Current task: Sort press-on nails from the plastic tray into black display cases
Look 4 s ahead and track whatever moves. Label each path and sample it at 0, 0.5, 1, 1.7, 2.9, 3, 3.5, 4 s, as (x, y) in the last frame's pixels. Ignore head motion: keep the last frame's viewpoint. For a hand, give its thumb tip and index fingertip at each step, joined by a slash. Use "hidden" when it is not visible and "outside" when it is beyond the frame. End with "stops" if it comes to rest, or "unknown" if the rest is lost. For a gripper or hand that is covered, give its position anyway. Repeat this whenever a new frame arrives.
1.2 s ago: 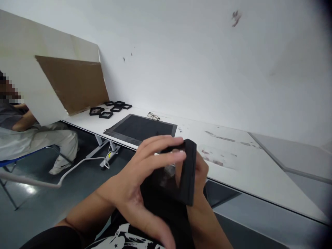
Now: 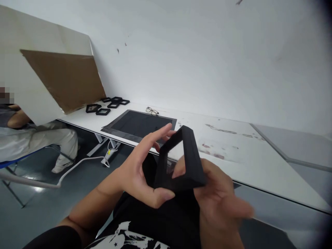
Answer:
black hinged square display case: (177, 160) (182, 158) (176, 148) (185, 169) (176, 164) (175, 162) (164, 141) (169, 132)
left hand: (173, 203)/(170, 125) (177, 200)/(179, 136) (169, 179)/(168, 161) (183, 198)/(185, 154) (154, 216)/(176, 127) (153, 204)/(175, 124) (162, 129)/(161, 124) (168, 121)/(162, 120)
right hand: (257, 214)/(186, 182) (175, 179)/(173, 180) (165, 166)/(162, 167) (200, 172)/(198, 179) (217, 174)/(208, 180) (212, 167)/(203, 177) (168, 156)/(167, 159) (181, 155)/(178, 153)

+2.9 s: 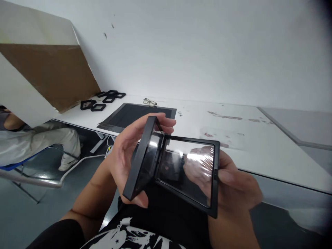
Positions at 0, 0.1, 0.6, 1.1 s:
black hinged square display case: (169, 166) (168, 162) (160, 134) (167, 124)
left hand: (135, 244)/(167, 118) (134, 228)/(166, 115) (157, 122)/(155, 117) (165, 112)/(159, 112)
right hand: (222, 176)/(210, 180) (215, 166)/(205, 176) (165, 152)/(164, 154) (180, 148)/(177, 146)

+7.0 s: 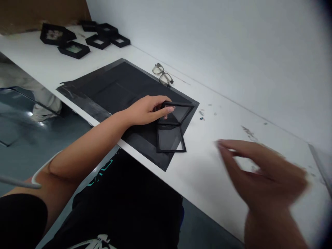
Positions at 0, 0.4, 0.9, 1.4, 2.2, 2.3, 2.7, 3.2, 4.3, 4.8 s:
clear plastic nail tray: hidden (255, 171) (255, 171) (255, 171) (255, 171) (255, 171) (235, 156) (234, 158) (230, 159) (230, 159)
pink press-on nail with white star: (216, 143) (164, 131) stops
left hand: (175, 110)/(172, 110) (174, 111)/(173, 110) (175, 110)/(173, 111) (172, 101)/(171, 112) (201, 164)/(204, 160) (221, 186)/(225, 181) (212, 173)/(220, 166) (210, 172)/(219, 168) (220, 160)/(225, 164) (212, 148)/(216, 151)
right hand: (224, 152)/(224, 146) (169, 132)/(164, 132) (166, 131)/(162, 129) (170, 133)/(164, 129) (223, 172)/(216, 165) (228, 173)/(219, 165) (225, 160)/(218, 152) (229, 157)/(228, 159) unknown

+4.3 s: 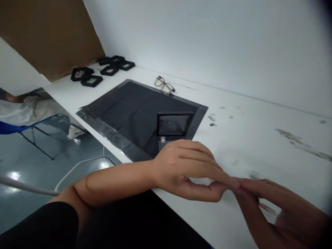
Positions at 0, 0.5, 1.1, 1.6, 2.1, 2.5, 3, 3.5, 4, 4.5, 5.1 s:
pink press-on nail: hidden (218, 172) (209, 161) (204, 156) (200, 152) (181, 147) (171, 146) (170, 143) (169, 144) (168, 141) (168, 139)
left hand: (227, 181)/(235, 187) (210, 164)/(216, 168) (204, 157)/(208, 157) (205, 156)/(199, 151) (173, 158)/(175, 154) (165, 158)/(167, 142) (163, 158)/(166, 139) (162, 152)/(164, 146) (161, 151)/(165, 145) (160, 152)/(163, 148) (159, 154)/(166, 149)

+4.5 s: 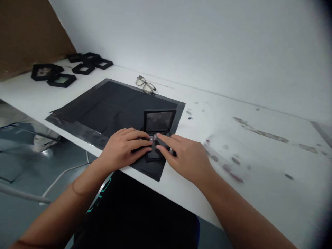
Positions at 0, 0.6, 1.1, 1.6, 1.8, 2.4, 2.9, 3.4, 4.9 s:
left hand: (150, 148)/(152, 143) (149, 150)/(155, 144) (145, 147)/(157, 131) (141, 146)/(155, 143) (143, 147)/(153, 145) (138, 146)/(148, 145) (143, 148)/(153, 147) (144, 149)/(153, 148) (140, 148)/(149, 146)
right hand: (159, 145)/(156, 136) (213, 146)/(213, 146) (233, 140)/(232, 146) (236, 140)/(238, 148) (231, 151)/(228, 143) (231, 159)/(230, 160) (262, 139)/(269, 139) (226, 158)/(217, 150) (222, 157)/(211, 155)

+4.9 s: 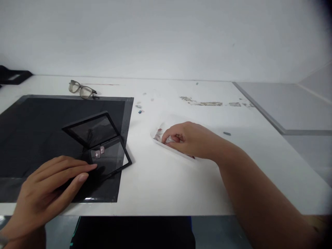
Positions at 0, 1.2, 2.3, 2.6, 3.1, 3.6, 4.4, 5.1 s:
left hand: (81, 176)/(93, 169) (86, 173)/(96, 168) (52, 194)/(93, 170) (36, 213)/(93, 170) (41, 203)/(93, 170) outside (119, 225)/(127, 210) (109, 207)/(108, 199)
right hand: (173, 145)/(165, 146) (171, 147)/(170, 147) (171, 131)/(173, 138) (180, 134)/(199, 156) (185, 184)/(172, 206) (121, 222)/(130, 215) (112, 215)/(132, 210) (115, 198)/(118, 198)

